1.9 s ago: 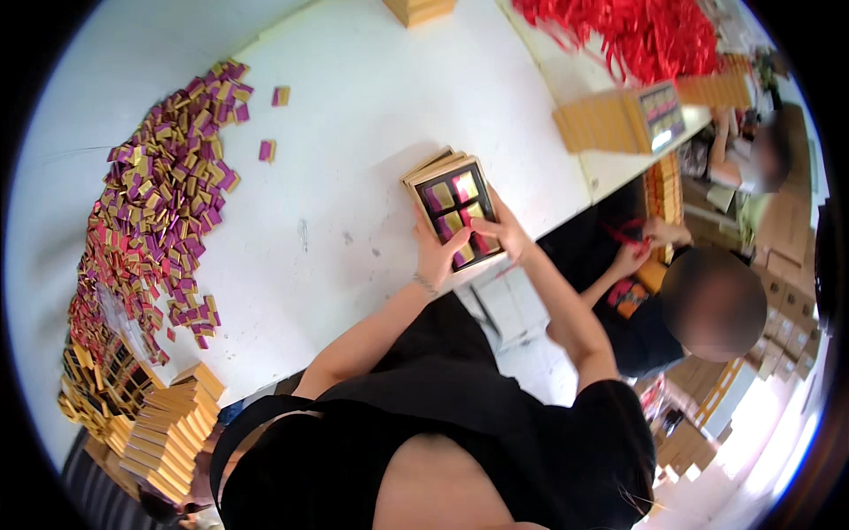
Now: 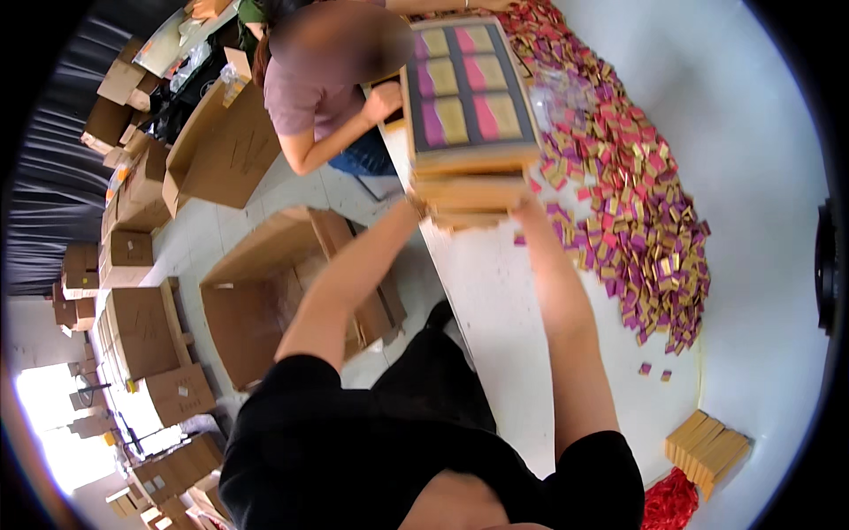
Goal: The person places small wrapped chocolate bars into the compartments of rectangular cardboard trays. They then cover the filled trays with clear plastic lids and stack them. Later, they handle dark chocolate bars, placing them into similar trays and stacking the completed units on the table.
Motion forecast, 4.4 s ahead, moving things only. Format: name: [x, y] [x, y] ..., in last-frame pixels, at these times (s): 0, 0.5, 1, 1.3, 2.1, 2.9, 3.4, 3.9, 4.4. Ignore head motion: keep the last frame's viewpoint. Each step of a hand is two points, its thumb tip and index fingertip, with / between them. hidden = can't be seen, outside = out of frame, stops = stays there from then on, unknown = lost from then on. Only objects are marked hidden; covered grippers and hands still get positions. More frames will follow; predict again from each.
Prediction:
tall stack of filled gold trays: [470, 126] [497, 288] [546, 483] [626, 484] [707, 430] [734, 471] [724, 483] [718, 477] [718, 477]
tall stack of filled gold trays: [707, 450] [707, 450] [707, 450] [707, 450] [693, 464] [715, 475] [707, 479] [712, 484] [703, 475]
left hand: [425, 146]/[437, 149] [454, 245]/[454, 233] [563, 391]/[567, 374] [629, 423]/[629, 412] [715, 392]/[704, 399] [759, 424]/[746, 424] [757, 449]/[752, 446] [746, 492]/[754, 472] [744, 391]/[722, 384]
right hand: [517, 150]/[509, 161] [542, 324]/[537, 318] outside [577, 486]/[569, 478] [687, 458]/[684, 445] [715, 484]/[718, 465] [728, 471]/[729, 462] [737, 486]/[739, 471] [719, 476]/[721, 464]

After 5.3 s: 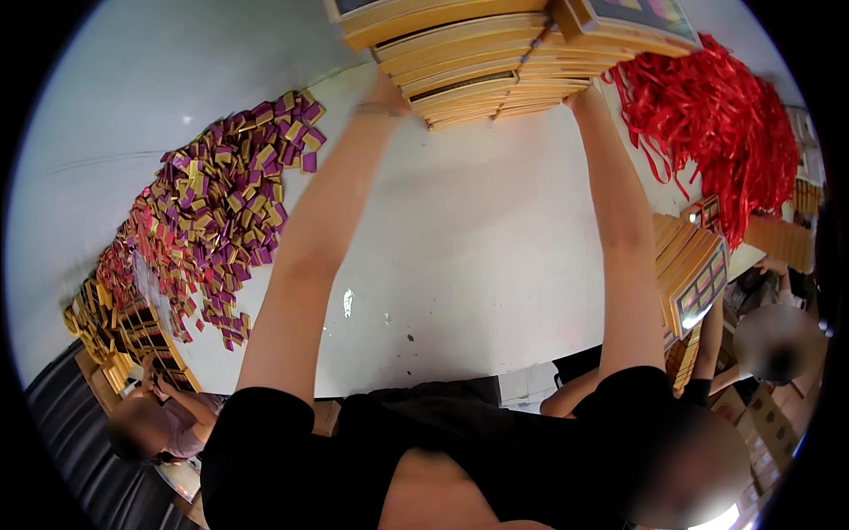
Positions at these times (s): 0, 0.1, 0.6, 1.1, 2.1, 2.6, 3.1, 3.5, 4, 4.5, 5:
tall stack of filled gold trays: [458, 60] [474, 57] [480, 7] [449, 38] stops
tall stack of filled gold trays: [584, 53] [607, 44] [617, 47] [576, 60] stops
pile of purple and gold wrapped chocolates: [232, 192] [232, 192] [232, 192] [235, 191] [227, 215] [213, 252] [214, 239] stops
left hand: [373, 31]/[424, 39] [382, 32]/[431, 39] [423, 58]/[452, 61] [343, 188]/[342, 164] [252, 281]/[218, 279] [285, 326]/[256, 312] [383, 450]/[377, 447] [475, 439]/[481, 435] [469, 471]/[469, 466] [496, 479]/[497, 474] [383, 496]/[366, 493]
right hand: [570, 52]/[565, 46] [568, 53]/[563, 48] [605, 46]/[594, 45] [329, 111]/[325, 87] [278, 173]/[296, 140] [287, 257]/[282, 223] [307, 316]/[289, 295] [306, 299]/[289, 275] [365, 467]/[344, 475] [389, 467]/[372, 470] [362, 451]/[361, 450]

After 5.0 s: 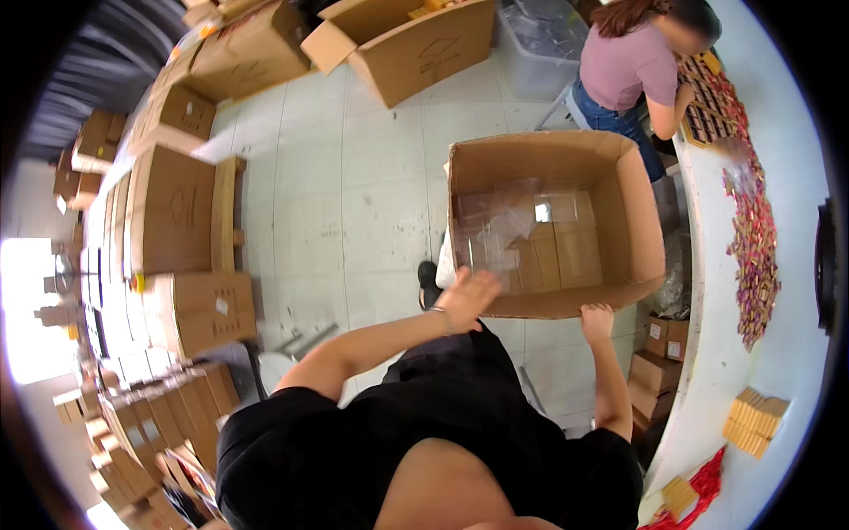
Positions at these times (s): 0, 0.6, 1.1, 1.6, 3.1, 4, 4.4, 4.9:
large open cardboard box with black stripe: [554, 225] [510, 198] [501, 198] [497, 210] [493, 209] [455, 32] [468, 48] [473, 21]
clear plastic bin of lids: [541, 50] [541, 50] [541, 50] [536, 40] [497, 85] [469, 47] stops
left hand: [470, 321]/[482, 289] [430, 197]/[436, 197] [471, 71]/[475, 70] [542, 79]/[546, 63] [431, 98]/[432, 98] [424, 73]/[447, 81] [408, 117]/[409, 127] [407, 125]/[402, 139]
right hand: [581, 311]/[582, 310] [484, 306]/[488, 314] [420, 245]/[425, 245] [403, 236]/[406, 243] [404, 274]/[411, 275] outside outside outside

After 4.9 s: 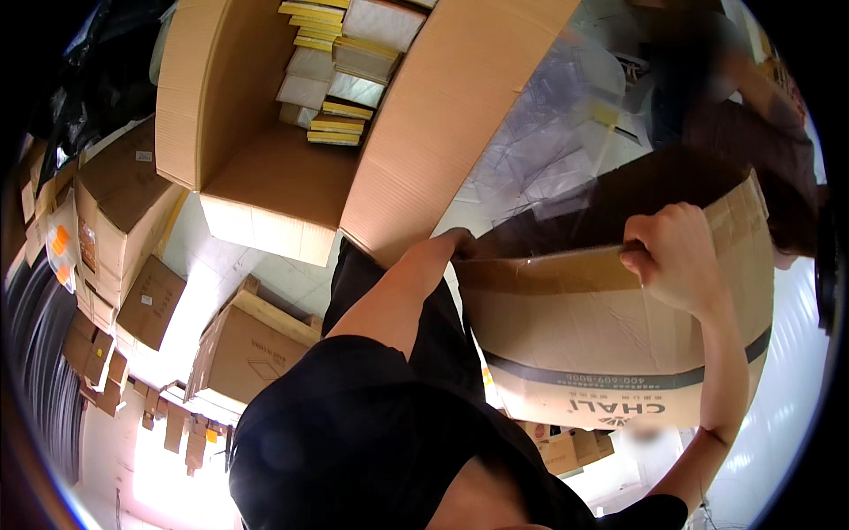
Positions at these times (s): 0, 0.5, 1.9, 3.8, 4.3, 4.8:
large open cardboard box with black stripe: [617, 298] [629, 363] [690, 92] hidden [621, 42] [621, 42]
clear plastic bin of lids: [557, 139] [557, 139] [557, 139] [557, 139] [479, 122] [474, 164]
flapped carton of gold trays: [332, 113] [332, 113] [292, 34] [307, 74] [334, 46] [334, 46]
left hand: [479, 263]/[474, 265] [487, 304]/[494, 286] [346, 145]/[351, 139] [391, 186]/[401, 174] [389, 164]/[366, 148] [509, 65]/[519, 38]
right hand: [632, 256]/[643, 256] [668, 494]/[679, 494] unknown

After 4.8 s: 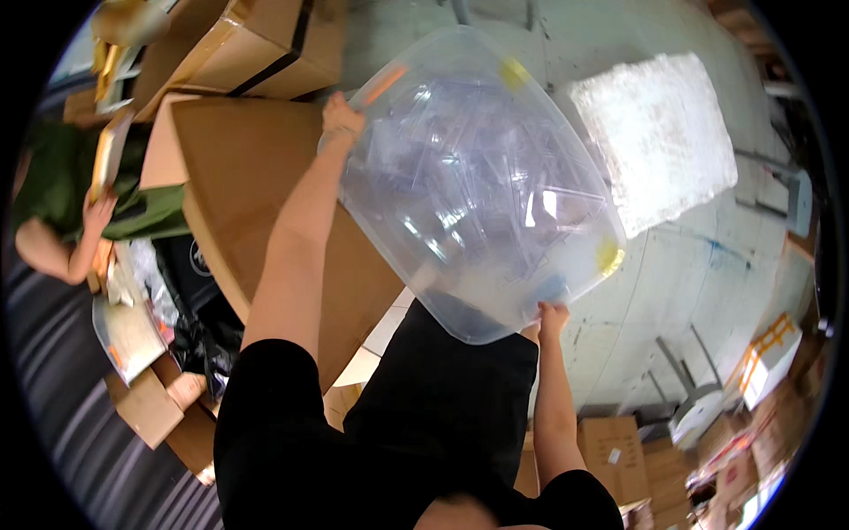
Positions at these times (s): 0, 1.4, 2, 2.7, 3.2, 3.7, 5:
clear plastic bin of lids: [478, 185] [674, 423] [733, 392] [810, 276] hidden [761, 63] [744, 67]
left hand: [359, 113]/[338, 95] [663, 352]/[680, 312] [762, 285]/[757, 249] unknown
right hand: [542, 303]/[547, 305] [674, 500]/[675, 492] [691, 498]/[690, 492] [769, 422]/[766, 419] [805, 319]/[802, 321] [773, 227]/[772, 232] [763, 229]/[763, 242]

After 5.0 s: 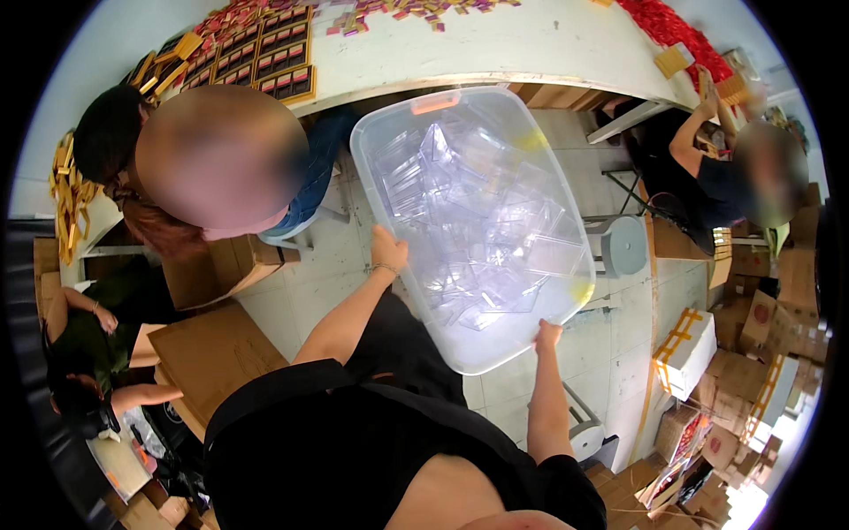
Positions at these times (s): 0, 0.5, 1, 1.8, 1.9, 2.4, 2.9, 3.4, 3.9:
clear plastic bin of lids: [474, 225] [475, 223] [459, 191] [459, 191] [459, 191] hidden hidden hidden hidden
gold tray with dark brown insert: hidden hidden hidden [139, 145] [139, 145] [121, 151] [79, 201] stops
gold tray with dark brown insert: hidden hidden hidden [91, 198] [91, 198] [101, 184] [99, 194] [99, 186] [120, 179]
gold tray with dark brown insert: hidden hidden hidden [140, 123] [140, 123] [140, 123] [146, 118] [154, 114] [138, 152]
left hand: [398, 246]/[381, 237] [385, 239]/[372, 236] [289, 395]/[293, 396] [154, 272]/[158, 270] [148, 257]/[152, 255] [128, 187]/[121, 177] [127, 193]/[118, 193] [139, 188]/[131, 181] [136, 164]/[144, 160]
right hand: [538, 326]/[548, 330] [529, 321]/[541, 330] [451, 299]/[463, 279] [135, 200]/[142, 183] [143, 181]/[149, 165] [159, 142]/[162, 118] [141, 126]/[156, 103] [153, 124]/[163, 105] [140, 159]/[152, 133]

